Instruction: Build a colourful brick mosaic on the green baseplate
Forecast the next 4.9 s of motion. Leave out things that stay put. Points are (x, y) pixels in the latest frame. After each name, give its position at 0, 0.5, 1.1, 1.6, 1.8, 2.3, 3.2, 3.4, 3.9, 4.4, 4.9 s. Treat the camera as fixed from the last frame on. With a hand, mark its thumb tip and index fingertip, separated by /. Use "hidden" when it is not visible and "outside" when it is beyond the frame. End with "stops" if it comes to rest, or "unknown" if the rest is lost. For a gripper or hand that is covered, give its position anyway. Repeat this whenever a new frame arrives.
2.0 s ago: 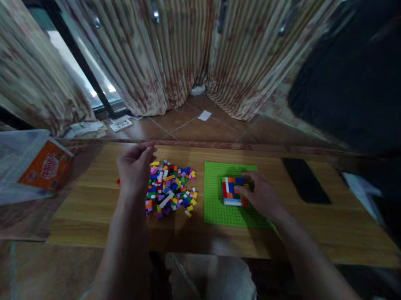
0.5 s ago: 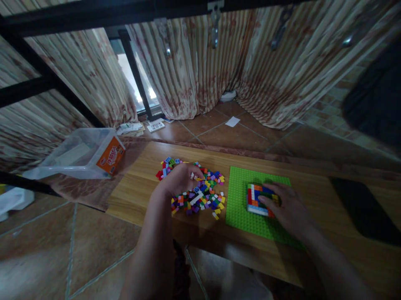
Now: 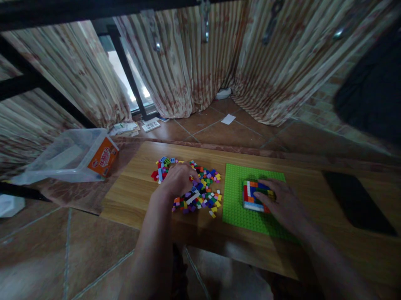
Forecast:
small light purple brick: hidden (193, 175) (204, 175) (255, 193) (259, 195) (261, 199) stops
left hand: (187, 183)/(199, 184) (208, 179)/(210, 180) (222, 181)/(223, 180) (259, 199)/(258, 196) (263, 200)/(258, 195) (250, 190)/(250, 199) (258, 199)/(258, 208) (258, 200)/(258, 208) (258, 200)/(260, 208) (258, 203)/(258, 212) (242, 187)/(246, 193)
right hand: (256, 192)/(257, 183) (275, 183)/(265, 178) (282, 179)/(273, 177) (260, 202)/(255, 192) (259, 201)/(257, 196) (264, 202)/(263, 200) (263, 202)/(259, 198) (264, 201)/(261, 199) (267, 191)/(270, 197) (260, 197)/(269, 201) (260, 198)/(269, 203)

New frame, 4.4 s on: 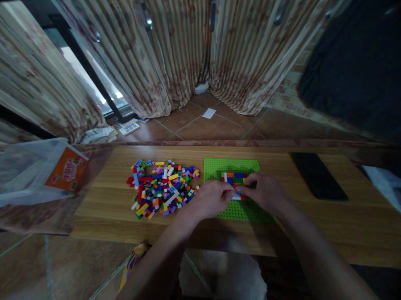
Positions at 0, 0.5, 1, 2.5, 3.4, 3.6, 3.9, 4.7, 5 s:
small yellow brick: hidden hidden hidden (199, 187) (200, 182) (207, 181) (209, 177) (242, 178) (237, 183)
left hand: (236, 192)/(237, 201) (219, 179)/(223, 184) (180, 170)/(185, 167) (184, 178)/(188, 181) (197, 178)/(195, 186) (207, 180)/(205, 188) (213, 177)/(209, 184) (192, 180)/(187, 188) (198, 181)/(193, 182)
right hand: (239, 186)/(247, 188) (239, 186)/(248, 190) (237, 189)/(248, 190) (205, 189)/(201, 191) (201, 186)/(201, 184) (205, 184)/(204, 181) (206, 180)/(209, 181) (243, 180)/(242, 179) (238, 185)/(240, 188)

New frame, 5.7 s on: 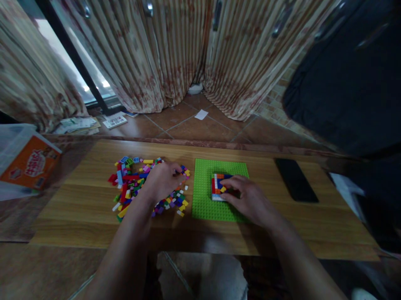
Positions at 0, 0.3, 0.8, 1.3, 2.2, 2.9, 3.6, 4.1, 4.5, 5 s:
green baseplate with brick mosaic: (224, 189) (224, 189) (224, 189) (224, 189) (224, 189) (224, 189) (223, 190) (229, 190) (241, 197) (230, 199)
left hand: (186, 176)/(183, 179) (186, 176)/(184, 178) (184, 173)/(184, 177) (185, 176)/(184, 180) (184, 175)/(185, 178) (186, 176)/(188, 178) (209, 195)/(212, 179) (234, 201)/(228, 179) (253, 219)/(238, 198) (223, 192)/(227, 189)
right hand: (223, 195)/(219, 187) (223, 190)/(223, 191) (225, 191)/(221, 190) (221, 192)/(219, 195) (228, 188)/(226, 189) (224, 189)/(223, 194) (240, 175)/(237, 173) (245, 173)/(242, 167) (246, 170)/(240, 165) (234, 172)/(233, 178)

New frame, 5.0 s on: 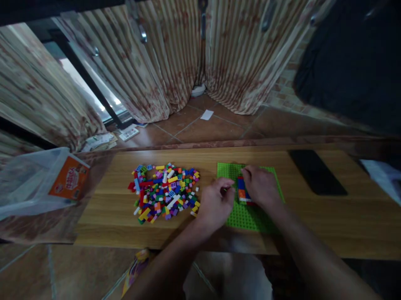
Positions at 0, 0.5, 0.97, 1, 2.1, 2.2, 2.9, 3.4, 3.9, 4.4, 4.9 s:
left hand: (233, 191)/(236, 187) (178, 162)/(179, 159) (162, 159)/(162, 156) (162, 159)/(162, 156) (164, 160)/(165, 157) (164, 160)/(164, 157) (164, 160)/(164, 157) (168, 162)/(170, 158) (192, 172)/(191, 171) (191, 176)/(193, 176) (143, 167)/(142, 160)
right hand: (243, 170)/(244, 175) (220, 174)/(219, 177) (196, 215)/(192, 200) (196, 214)/(192, 200) (207, 191)/(195, 171) (207, 193)/(193, 171) (207, 191)/(194, 176) (207, 188)/(194, 175) (209, 184)/(201, 174) (209, 184)/(203, 177) (210, 185)/(204, 179)

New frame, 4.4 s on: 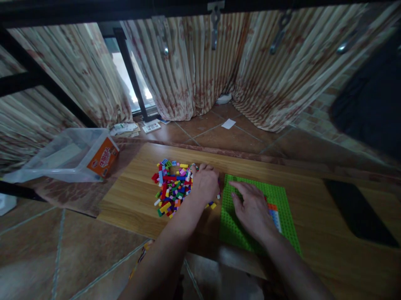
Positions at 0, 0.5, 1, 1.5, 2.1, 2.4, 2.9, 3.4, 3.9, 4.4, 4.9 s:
light blue square brick: hidden hidden hidden hidden hidden hidden (182, 162) (244, 184) (271, 187) (252, 193) (252, 193)
left hand: (215, 180)/(216, 181) (170, 161)/(169, 154) (165, 170)/(174, 162) (169, 168)/(176, 158) (177, 166)/(177, 160) (176, 168)/(180, 165) (185, 163)/(188, 159) (247, 184)/(243, 177) (247, 190)/(247, 185) stops
right hand: (235, 193)/(228, 185) (235, 194)/(229, 186) (234, 193)/(227, 188) (234, 193)/(226, 189) (232, 193)/(225, 190) (231, 193)/(225, 190) (236, 189)/(229, 185) (239, 188)/(237, 180) (273, 191)/(268, 183) (252, 198)/(247, 189) (251, 197)/(254, 194)

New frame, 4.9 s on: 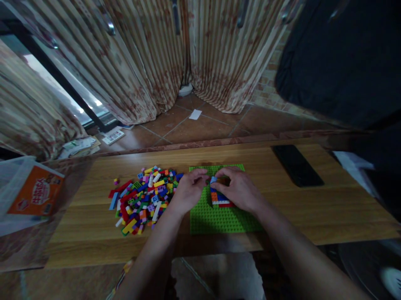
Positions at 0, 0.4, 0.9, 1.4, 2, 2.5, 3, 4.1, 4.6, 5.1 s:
left hand: (206, 181)/(210, 173) (207, 181)/(211, 175) (207, 181)/(209, 173) (212, 179)/(210, 172) (211, 179)/(211, 173) (209, 175)/(211, 169) (213, 180)/(213, 169) (150, 170)/(148, 167) (133, 182)/(134, 181) (137, 187)/(135, 186)
right hand: (213, 185)/(215, 181) (217, 187)/(207, 180) (219, 182)/(215, 180) (218, 182)/(215, 181) (218, 183)/(214, 182) (220, 175)/(216, 177) (215, 178)/(216, 182) (217, 176)/(217, 181) (225, 167)/(224, 171) (227, 165)/(226, 169)

